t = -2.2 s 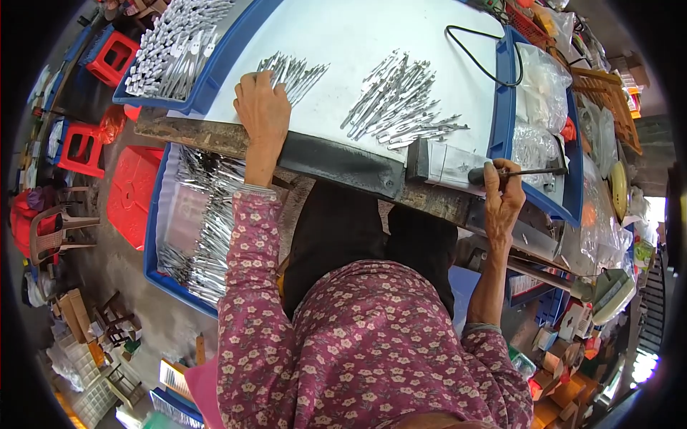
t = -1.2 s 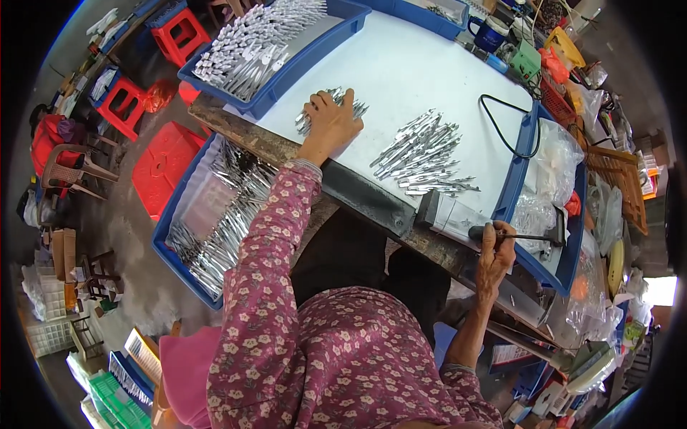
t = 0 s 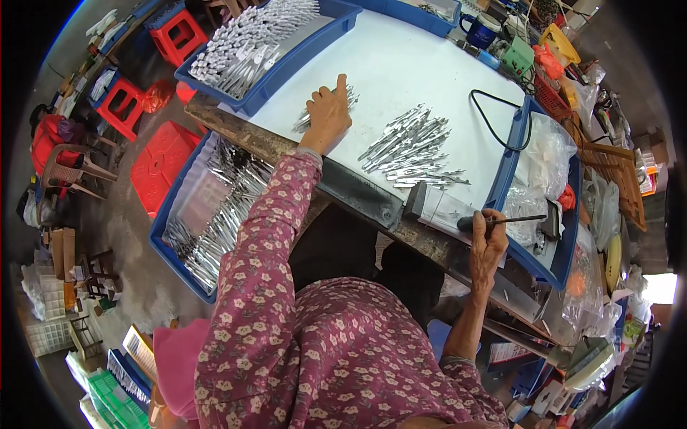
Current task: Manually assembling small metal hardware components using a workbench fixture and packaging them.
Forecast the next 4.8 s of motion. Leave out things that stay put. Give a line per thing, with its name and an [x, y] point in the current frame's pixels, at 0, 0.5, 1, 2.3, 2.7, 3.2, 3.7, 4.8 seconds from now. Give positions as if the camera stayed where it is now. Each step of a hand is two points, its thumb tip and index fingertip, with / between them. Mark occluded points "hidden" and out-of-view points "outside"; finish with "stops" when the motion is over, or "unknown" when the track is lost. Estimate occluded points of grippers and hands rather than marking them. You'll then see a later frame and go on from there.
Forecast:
small bundle of thin metal strips: [326, 109] [328, 109] [327, 111] [303, 91] [302, 97] [302, 103] [304, 95] [267, 102]
left hand: [339, 113]/[342, 80] [340, 110]/[339, 93] [340, 109]/[338, 94] [311, 83]/[295, 67] [315, 98]/[289, 67] [320, 104]/[293, 79] [324, 94]/[308, 86] [289, 101]/[280, 98]
right hand: [478, 216]/[483, 215] [478, 213]/[483, 212] [477, 212]/[483, 212] [476, 215]/[482, 214] [480, 215]/[485, 214] [480, 214]/[485, 215] [485, 212]/[488, 213] [488, 205]/[491, 207]

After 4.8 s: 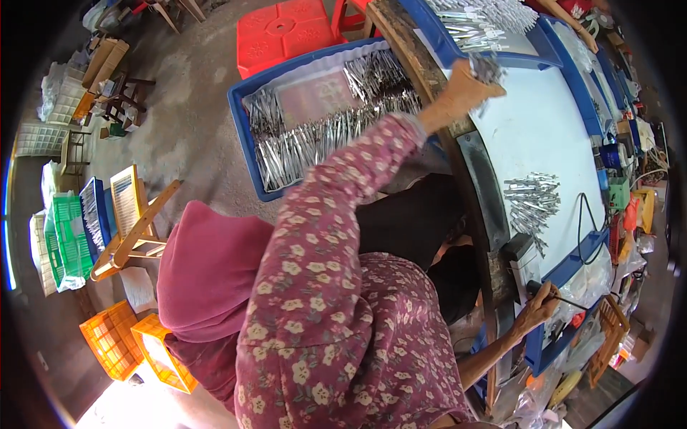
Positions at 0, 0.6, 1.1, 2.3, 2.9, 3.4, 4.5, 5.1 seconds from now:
small bundle of thin metal strips: [484, 75] [292, 101] [279, 112] hidden hidden hidden hidden hidden
black-handled metal hand tool: [555, 297] [557, 297] [557, 296] [553, 295] [543, 327] [542, 342] [579, 309] [575, 306]
left hand: [504, 95]/[497, 84] [293, 102]/[301, 97] [290, 106]/[295, 108] [277, 100]/[303, 90] [487, 150]/[496, 151] [501, 164]/[507, 158] [500, 164]/[508, 160] [505, 159]/[524, 152]
right hand: [549, 284]/[546, 286] [549, 284]/[548, 286] [549, 285]/[549, 288] [543, 282]/[545, 287] [538, 311]/[537, 311] [537, 332]/[537, 332] [565, 311]/[563, 313] [568, 309]/[571, 309]

